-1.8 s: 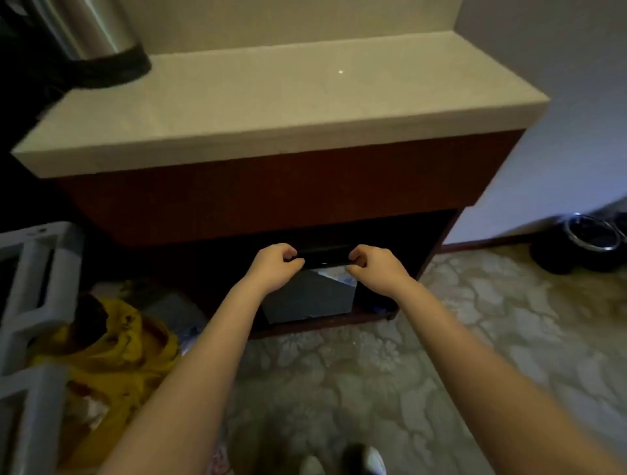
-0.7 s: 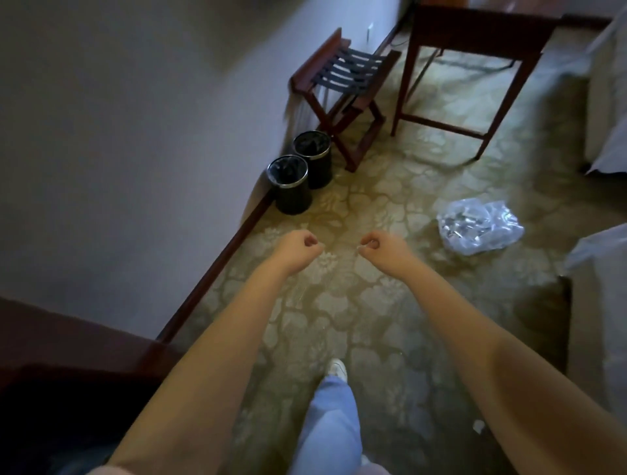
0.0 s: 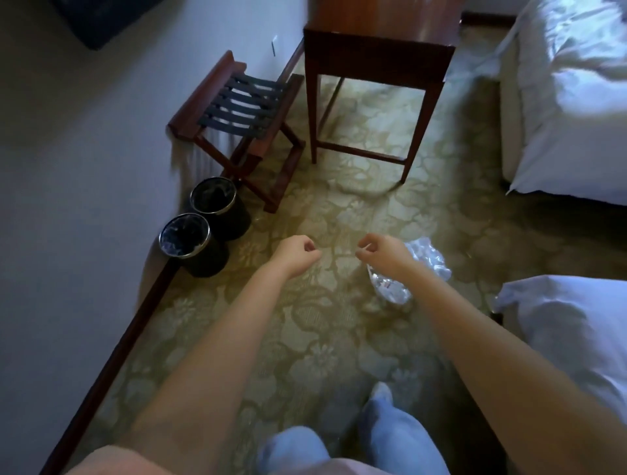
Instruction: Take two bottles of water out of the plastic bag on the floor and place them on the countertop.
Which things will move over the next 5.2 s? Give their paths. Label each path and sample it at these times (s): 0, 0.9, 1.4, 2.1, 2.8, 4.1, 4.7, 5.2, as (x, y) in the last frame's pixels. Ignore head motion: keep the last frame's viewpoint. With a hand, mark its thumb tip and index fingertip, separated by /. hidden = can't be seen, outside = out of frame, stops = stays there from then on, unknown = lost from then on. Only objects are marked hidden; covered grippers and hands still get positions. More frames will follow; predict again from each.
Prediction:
clear water bottle with white cap: hidden hidden hidden (387, 262) (379, 254) (366, 267) (353, 247) (347, 193)
clear water bottle with white cap: hidden hidden hidden hidden hidden (385, 262) (374, 235) (373, 177)
left hand: (323, 248)/(317, 246) (377, 236)/(373, 241) (381, 259)/(379, 260) (373, 255)/(371, 257) (379, 241)/(368, 243) (367, 266)/(363, 261) (352, 243)/(348, 243) (345, 183)/(337, 185)
right hand: (356, 249)/(359, 244) (395, 229)/(394, 227) (392, 253)/(393, 254) (391, 269)/(393, 262) (379, 258)/(371, 247) (387, 263)/(386, 256) (370, 231)/(374, 226) (364, 170)/(368, 163)

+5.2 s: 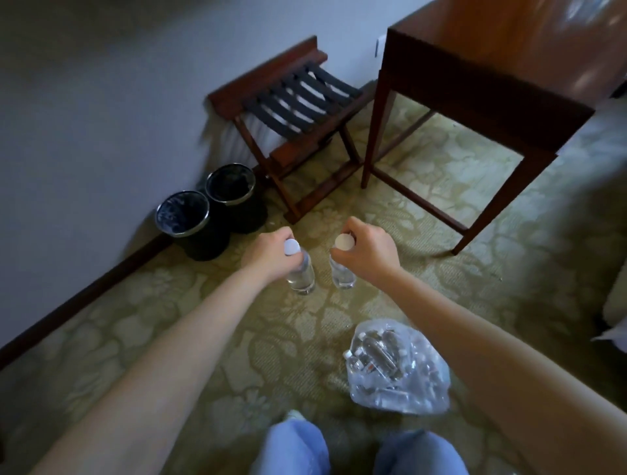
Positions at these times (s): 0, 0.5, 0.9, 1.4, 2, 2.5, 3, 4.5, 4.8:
clear water bottle with white cap: (299, 268) (52, 324) hidden hidden hidden hidden hidden hidden hidden
clear water bottle with white cap: (343, 263) (174, 285) outside hidden hidden hidden hidden hidden hidden
left hand: (302, 253)/(291, 251) (82, 262)/(52, 263) outside unknown
right hand: (334, 248)/(345, 240) (157, 250)/(170, 227) outside unknown

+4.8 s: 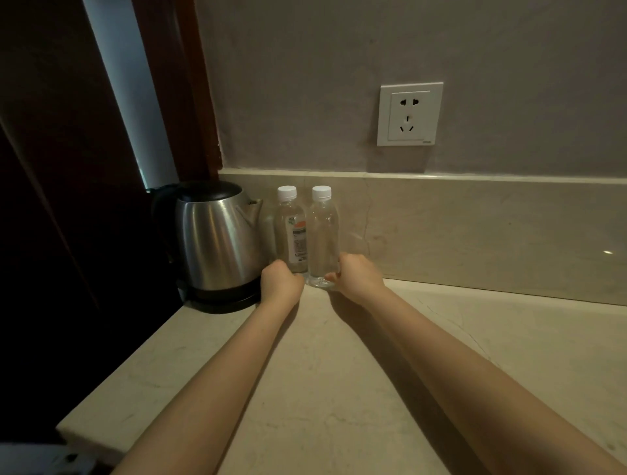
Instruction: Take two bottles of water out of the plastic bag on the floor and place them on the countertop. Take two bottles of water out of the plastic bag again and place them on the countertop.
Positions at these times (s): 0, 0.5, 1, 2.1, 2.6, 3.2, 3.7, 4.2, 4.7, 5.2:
left hand: (294, 272)/(288, 271) (302, 273)/(294, 271) (442, 255)/(440, 247) unknown
right hand: (328, 273)/(338, 269) (331, 271)/(342, 259) (479, 271)/(487, 268) unknown

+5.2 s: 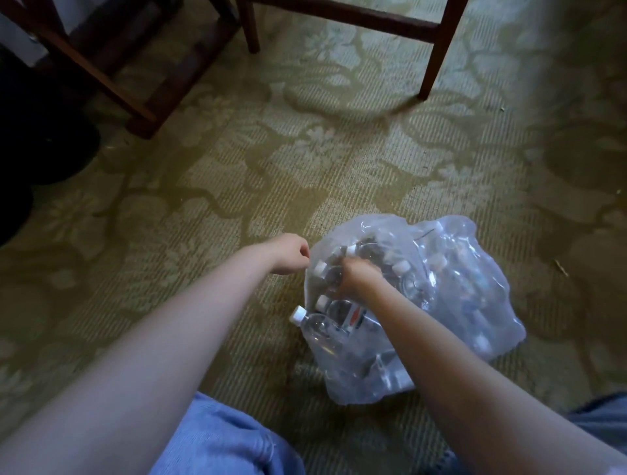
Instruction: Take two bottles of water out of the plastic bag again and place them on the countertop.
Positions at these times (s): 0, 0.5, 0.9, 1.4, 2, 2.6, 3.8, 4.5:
clear water bottle with white cap: (340, 277) (333, 264) (289, 251) (232, 276) (257, 282) (222, 237) hidden hidden
clear water bottle with white cap: (326, 336) (326, 336) (326, 336) (330, 333) (333, 323) (288, 236) hidden hidden
left hand: (306, 259)/(308, 260) (315, 219)/(301, 242) (293, 214)/(266, 215) (238, 256)/(218, 246) (257, 262)/(245, 251) (228, 212)/(208, 209) unknown
right hand: (327, 292)/(338, 271) (318, 279)/(324, 233) (288, 261)/(294, 223) (295, 315)/(305, 283) (319, 302)/(320, 283) (274, 200)/(284, 191) unknown

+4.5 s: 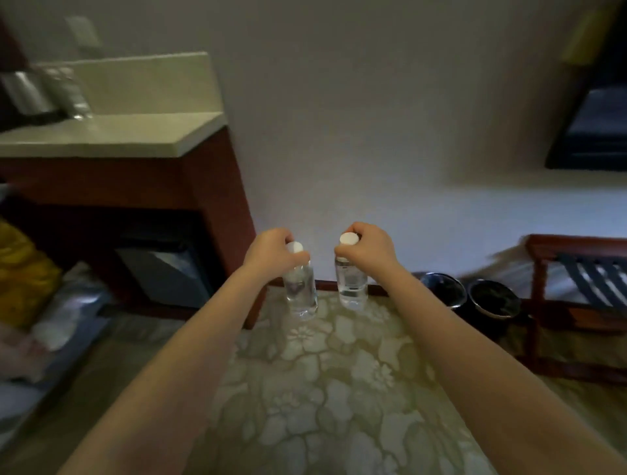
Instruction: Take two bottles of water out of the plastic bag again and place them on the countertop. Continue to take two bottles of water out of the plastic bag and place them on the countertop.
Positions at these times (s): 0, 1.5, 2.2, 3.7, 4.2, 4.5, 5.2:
clear water bottle with white cap: (300, 282) (73, 110) (116, 106) (130, 106) (137, 103) stops
clear water bottle with white cap: (351, 273) (66, 87) (119, 95) (125, 98) (130, 100) stops
left hand: (307, 255)/(291, 252) (35, 68)/(33, 70) (83, 72)/(82, 74) (95, 107)/(95, 105) (84, 104)/(87, 104) (73, 110)/(77, 108) (105, 159)/(114, 158)
right hand: (337, 248)/(341, 242) (40, 59)/(44, 58) (99, 74)/(104, 69) (113, 111)/(123, 111) (94, 102)/(99, 106) (85, 115)/(94, 114) (108, 173)/(120, 174)

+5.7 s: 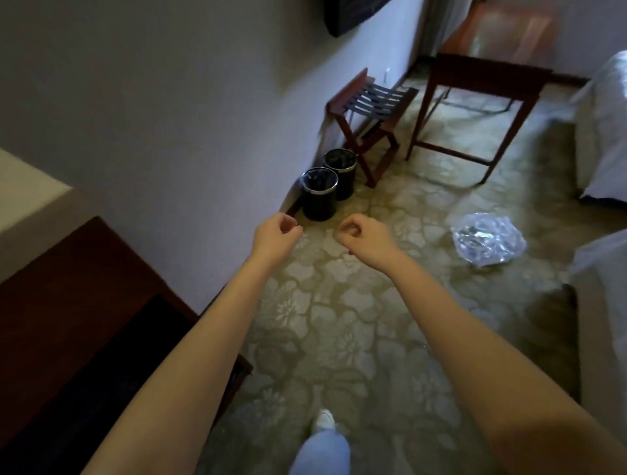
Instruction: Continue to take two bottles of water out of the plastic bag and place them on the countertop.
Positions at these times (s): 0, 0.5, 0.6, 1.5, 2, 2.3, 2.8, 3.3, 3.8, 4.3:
clear water bottle with white cap: hidden hidden hidden hidden (501, 205) (501, 205) (479, 231) (482, 222) (490, 191) (478, 198)
clear plastic bag of water bottles: (488, 239) (488, 239) (488, 239) (488, 239) (488, 239) (488, 239) (493, 232) (496, 226) stops
left hand: (299, 226)/(297, 224) (420, 190)/(417, 191) (436, 185)/(432, 187) (494, 136)/(490, 140) (497, 174)/(493, 177) (481, 205)/(477, 208) (467, 218)/(464, 220) (466, 223)/(458, 220) (478, 206)/(471, 202) (469, 210)/(462, 205)
right hand: (335, 234)/(336, 229) (441, 197)/(442, 197) (458, 193)/(458, 194) (512, 140)/(510, 143) (510, 174)/(507, 177) (487, 209)/(486, 211) (463, 236)/(462, 236) (466, 230)/(464, 226) (480, 186)/(483, 184) (473, 230)/(473, 231)

